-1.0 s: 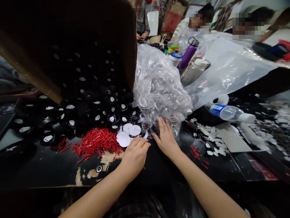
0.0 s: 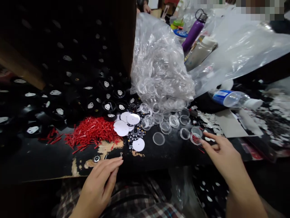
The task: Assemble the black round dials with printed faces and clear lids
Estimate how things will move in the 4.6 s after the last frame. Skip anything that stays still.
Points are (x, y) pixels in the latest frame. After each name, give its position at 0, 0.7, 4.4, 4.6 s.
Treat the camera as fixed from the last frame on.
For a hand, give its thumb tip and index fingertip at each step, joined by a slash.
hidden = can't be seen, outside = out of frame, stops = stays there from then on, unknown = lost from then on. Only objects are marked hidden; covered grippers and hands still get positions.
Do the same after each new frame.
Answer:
left hand: (116, 170)/(123, 163) (159, 147)/(164, 138) unknown
right hand: (201, 140)/(202, 134) (195, 140)/(200, 128) (133, 152)/(127, 152) (132, 142)/(124, 135)

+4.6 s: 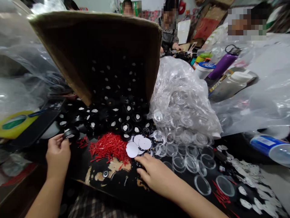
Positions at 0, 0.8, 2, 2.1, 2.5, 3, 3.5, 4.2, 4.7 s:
black round dial casing: (70, 134) (108, 179) (118, 167) (120, 167) (122, 169) (122, 172) (112, 183) (92, 171) (115, 171)
printed dial face: hidden hidden (133, 165) (133, 166) (126, 169) (123, 172) (113, 182) (93, 171) (116, 171)
left hand: (69, 138)/(66, 135) (103, 171)/(108, 170) (113, 164)/(121, 158) (116, 165)/(123, 157) (121, 173)/(123, 159) (123, 177)/(126, 163) (110, 184)/(114, 172) (94, 171)/(95, 164) (117, 170)/(119, 164)
right hand: (139, 168)/(134, 158) (116, 116)/(124, 108) (135, 162)/(136, 156) (134, 164)/(134, 157) (128, 166)/(131, 164) (126, 171)/(133, 172) (123, 180)/(120, 178) (118, 169)/(119, 169) (126, 177)/(126, 173)

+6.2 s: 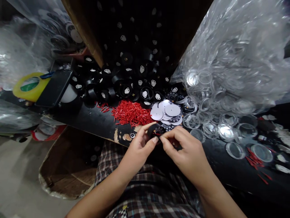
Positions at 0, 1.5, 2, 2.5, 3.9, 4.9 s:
black round dial casing: (155, 131) (168, 141) (161, 140) (95, 153) hidden hidden
printed dial face: (158, 131) (169, 141) hidden hidden hidden hidden
clear round lid: (197, 136) (169, 140) (160, 139) hidden hidden hidden
left hand: (158, 138)/(158, 125) (166, 137)/(169, 131) (166, 143)/(163, 130) (97, 154)/(96, 146) (141, 129)/(140, 121) (135, 120)/(144, 116)
right hand: (162, 138)/(162, 143) (165, 146)/(162, 129) (169, 121)/(164, 134) (167, 126)/(162, 135) (157, 123)/(153, 116) (163, 122)/(162, 113)

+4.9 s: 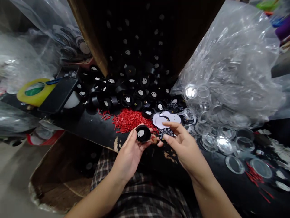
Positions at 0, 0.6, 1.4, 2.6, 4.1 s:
black round dial casing: (143, 134) (153, 139) (138, 142) (142, 138) (154, 141)
printed dial face: (166, 135) (155, 140) (139, 143) (143, 138) (156, 141)
left hand: (137, 130)/(146, 127) (151, 141)/(152, 129) (137, 142)/(139, 135) (140, 136)/(143, 129) (153, 143)/(154, 133)
right hand: (164, 134)/(164, 124) (159, 137)/(164, 141) (156, 138)/(155, 139) (158, 143)/(158, 146) (158, 142)/(157, 147)

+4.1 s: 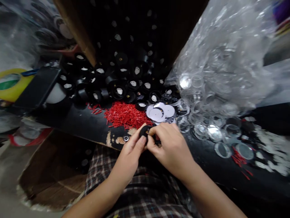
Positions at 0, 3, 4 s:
black round dial casing: hidden (109, 95) (144, 134)
left hand: (146, 136)/(147, 126) (118, 101)/(106, 87) (143, 134)/(144, 122)
right hand: (151, 135)/(150, 139) (154, 119)/(154, 110) (149, 129)/(153, 131)

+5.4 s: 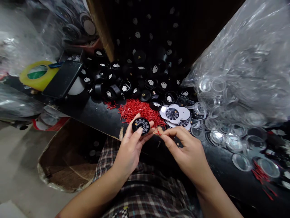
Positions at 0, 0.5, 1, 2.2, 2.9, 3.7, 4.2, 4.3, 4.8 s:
black round dial casing: (141, 126) (156, 132) (157, 132) (165, 132) (164, 143) hidden hidden hidden hidden
black round dial casing: hidden hidden hidden hidden (112, 93) (103, 96) (135, 124) (147, 135) (150, 135)
printed dial face: (142, 126) (158, 132) (158, 132) (166, 132) hidden hidden hidden hidden hidden
red pointer needle: (158, 132) (157, 134) (157, 134) (166, 132) hidden hidden hidden hidden hidden
clear round lid: hidden hidden hidden (200, 123) (167, 140) hidden hidden hidden hidden
left hand: (144, 128)/(143, 117) (158, 137)/(158, 125) (158, 137)/(159, 125) (161, 130)/(166, 126) (172, 146)/(174, 131) (113, 98)/(103, 89) (136, 131)/(129, 112) (147, 141)/(145, 123) (146, 131)/(150, 130)
right hand: (164, 136)/(162, 138) (162, 136)/(162, 141) (161, 138)/(164, 145) (207, 120)/(202, 112) (172, 127)/(169, 140) (152, 143)/(149, 146) (142, 136)/(143, 127) (147, 135)/(148, 132) (174, 115)/(175, 108)

